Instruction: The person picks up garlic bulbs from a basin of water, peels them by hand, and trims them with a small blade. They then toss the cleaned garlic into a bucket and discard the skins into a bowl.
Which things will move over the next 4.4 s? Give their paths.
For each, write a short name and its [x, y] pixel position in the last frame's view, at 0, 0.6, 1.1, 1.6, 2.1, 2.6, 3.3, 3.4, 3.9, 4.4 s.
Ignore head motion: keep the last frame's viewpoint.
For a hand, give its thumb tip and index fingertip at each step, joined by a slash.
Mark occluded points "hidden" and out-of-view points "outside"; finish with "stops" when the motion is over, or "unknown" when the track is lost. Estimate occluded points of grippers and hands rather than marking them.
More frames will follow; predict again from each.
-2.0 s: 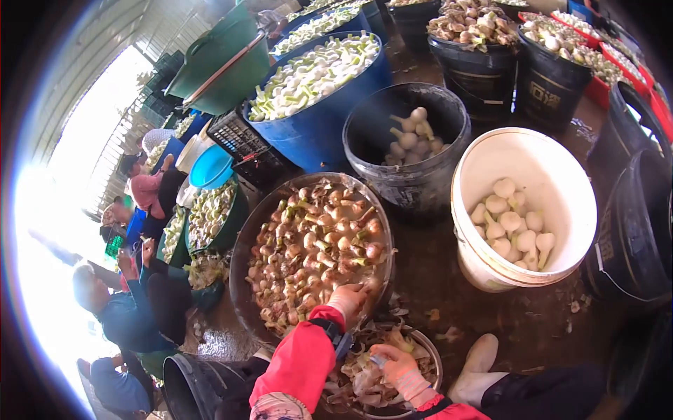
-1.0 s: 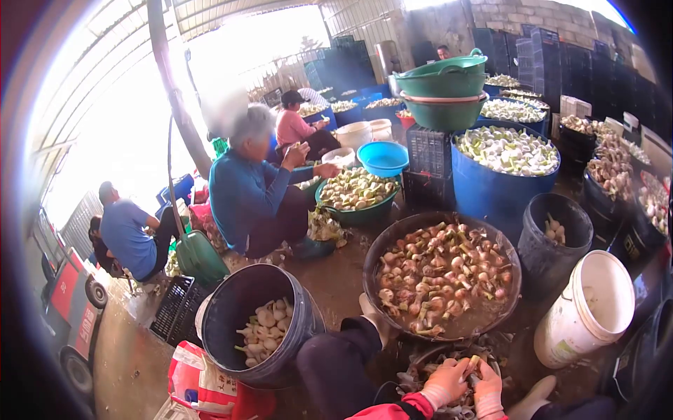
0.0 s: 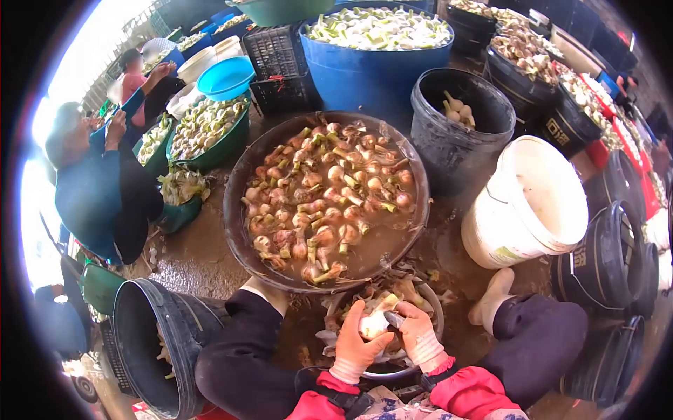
small metal blade: [393, 319] [400, 322] [404, 323] [407, 325] [411, 326] hidden hidden hidden hidden hidden
garlic bulb: [374, 322] [388, 322] [362, 328] [367, 343] [357, 338] [372, 328] [372, 336] [366, 334] [453, 157] hidden
left hand: [390, 335]/[356, 300] [379, 335]/[385, 313] [373, 333]/[352, 309] [355, 323]/[371, 321] [338, 320]/[352, 320] [380, 331]/[365, 320] [351, 330]/[359, 314] [343, 324]/[354, 310] [449, 159]/[437, 157] [358, 262]/[355, 256]
right hand: [388, 315]/[382, 308] [396, 318]/[392, 307] [385, 338]/[374, 326] [415, 315]/[412, 302] [408, 320]/[401, 305] [394, 333]/[388, 310] [412, 319]/[407, 298] [413, 322]/[406, 303] [397, 336]/[388, 315] [403, 337]/[389, 325]

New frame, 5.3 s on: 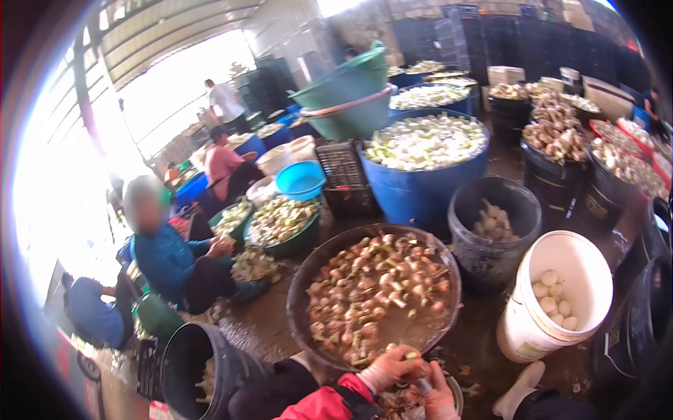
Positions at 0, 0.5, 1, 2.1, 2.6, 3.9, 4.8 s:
small metal blade: [423, 385] hidden hidden hidden [403, 409] hidden [433, 384]
garlic bulb: [410, 360] [407, 396] [405, 396] [390, 406] [387, 416] [570, 276] hidden
left hand: [418, 362]/[418, 355] [405, 418]/[398, 390] [385, 393]/[390, 380] [389, 397]/[388, 390] [379, 408]/[383, 397] [475, 284]/[487, 279] [430, 388]/[431, 372]
right hand: [421, 385]/[429, 365] [419, 405]/[415, 385] [415, 399]/[410, 388] [415, 405]/[412, 400] [408, 410]/[404, 391] [408, 410]/[401, 397] [436, 383]/[439, 368]

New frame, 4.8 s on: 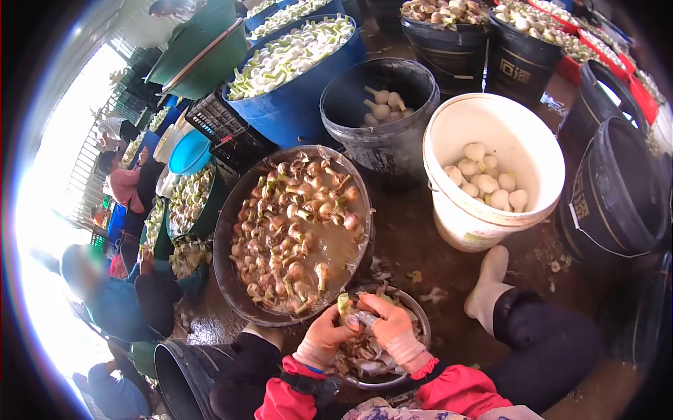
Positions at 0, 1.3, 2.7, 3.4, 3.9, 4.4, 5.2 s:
small metal blade: [365, 317] [364, 337] hidden hidden hidden hidden [372, 321]
garlic bulb: [350, 318] [343, 330] [335, 369] [319, 349] [307, 323] [506, 143] hidden
garlic bulb: [322, 272] [322, 272] [322, 272] [322, 272] [322, 272] [334, 287] [359, 317]
left hand: [358, 326]/[356, 305] [320, 334]/[327, 320] [291, 363]/[334, 356] [289, 340]/[312, 342] [280, 327]/[303, 323] [334, 242]/[328, 232] [354, 317]/[350, 303]
right hand: [368, 316]/[364, 297] [357, 334]/[352, 321] [388, 326]/[385, 323] [363, 349]/[346, 340] [370, 367]/[351, 364] [365, 359]/[347, 349] [367, 318]/[370, 294]

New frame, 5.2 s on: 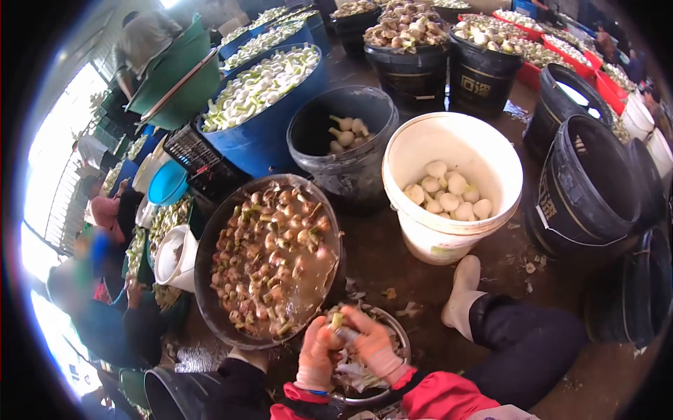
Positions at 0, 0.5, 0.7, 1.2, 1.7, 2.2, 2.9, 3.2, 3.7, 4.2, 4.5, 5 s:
small metal blade: [347, 335] [350, 350] hidden hidden hidden [338, 355] [346, 368] [345, 364] [342, 356] [339, 346] stops
garlic bulb: [334, 333] [332, 357] [326, 359] [315, 354] [307, 367] [297, 381] [304, 328] [414, 193] hidden hidden hidden hidden
garlic bulb: [298, 266] [298, 266] [298, 266] [298, 266] [298, 266] [298, 266] [298, 266] [298, 266] [302, 265] [314, 347] [320, 359] [329, 357]
left hand: [329, 332]/[325, 320] [344, 364]/[325, 343] [304, 358]/[320, 344] [270, 330]/[296, 330] [297, 362]/[307, 353] [295, 375]/[291, 360] [286, 323]/[301, 318] [314, 234]/[329, 227] [310, 269]/[308, 267] [340, 353]/[316, 329] [337, 367]/[323, 346] [345, 362]/[328, 344]
right hand: [342, 333]/[343, 310] [356, 347]/[340, 324] [344, 352]/[331, 335] [330, 376]/[324, 370] [334, 362]/[331, 359] [345, 366]/[331, 345] [346, 367]/[341, 363] [342, 364]/[332, 359] [342, 343]/[339, 331] [330, 347]/[321, 332] [342, 347]/[334, 329] [343, 343]/[335, 332]

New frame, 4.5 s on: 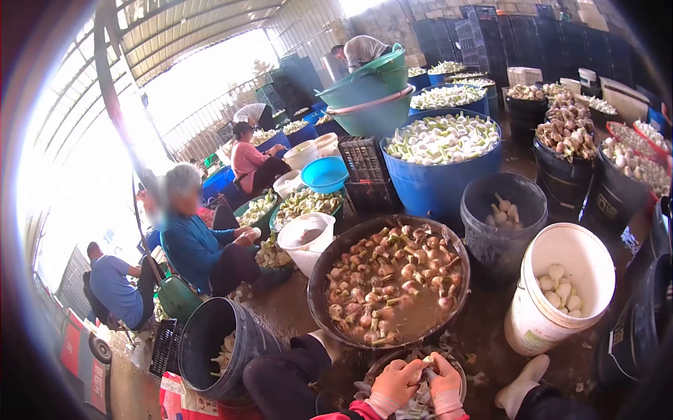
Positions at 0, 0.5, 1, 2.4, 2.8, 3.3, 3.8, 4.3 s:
small metal blade: [430, 374] [430, 373] [429, 373] hidden hidden hidden [409, 386] [431, 365]
garlic bulb: [423, 367] [427, 371] [415, 369] [406, 364] [407, 380] [365, 367] [477, 232] hidden
left hand: [420, 383]/[423, 362] [426, 383]/[425, 363] [417, 376]/[404, 353] [411, 360]/[404, 352] [395, 367]/[406, 364] [346, 353]/[368, 358] [460, 245]/[465, 251] [453, 304]/[447, 295]
right hand: [430, 372]/[432, 356] [430, 370]/[430, 359] [428, 367]/[429, 355] [414, 376]/[413, 367] [443, 365]/[444, 360] [452, 367]/[450, 363] [415, 387]/[407, 378] [433, 365]/[430, 356]

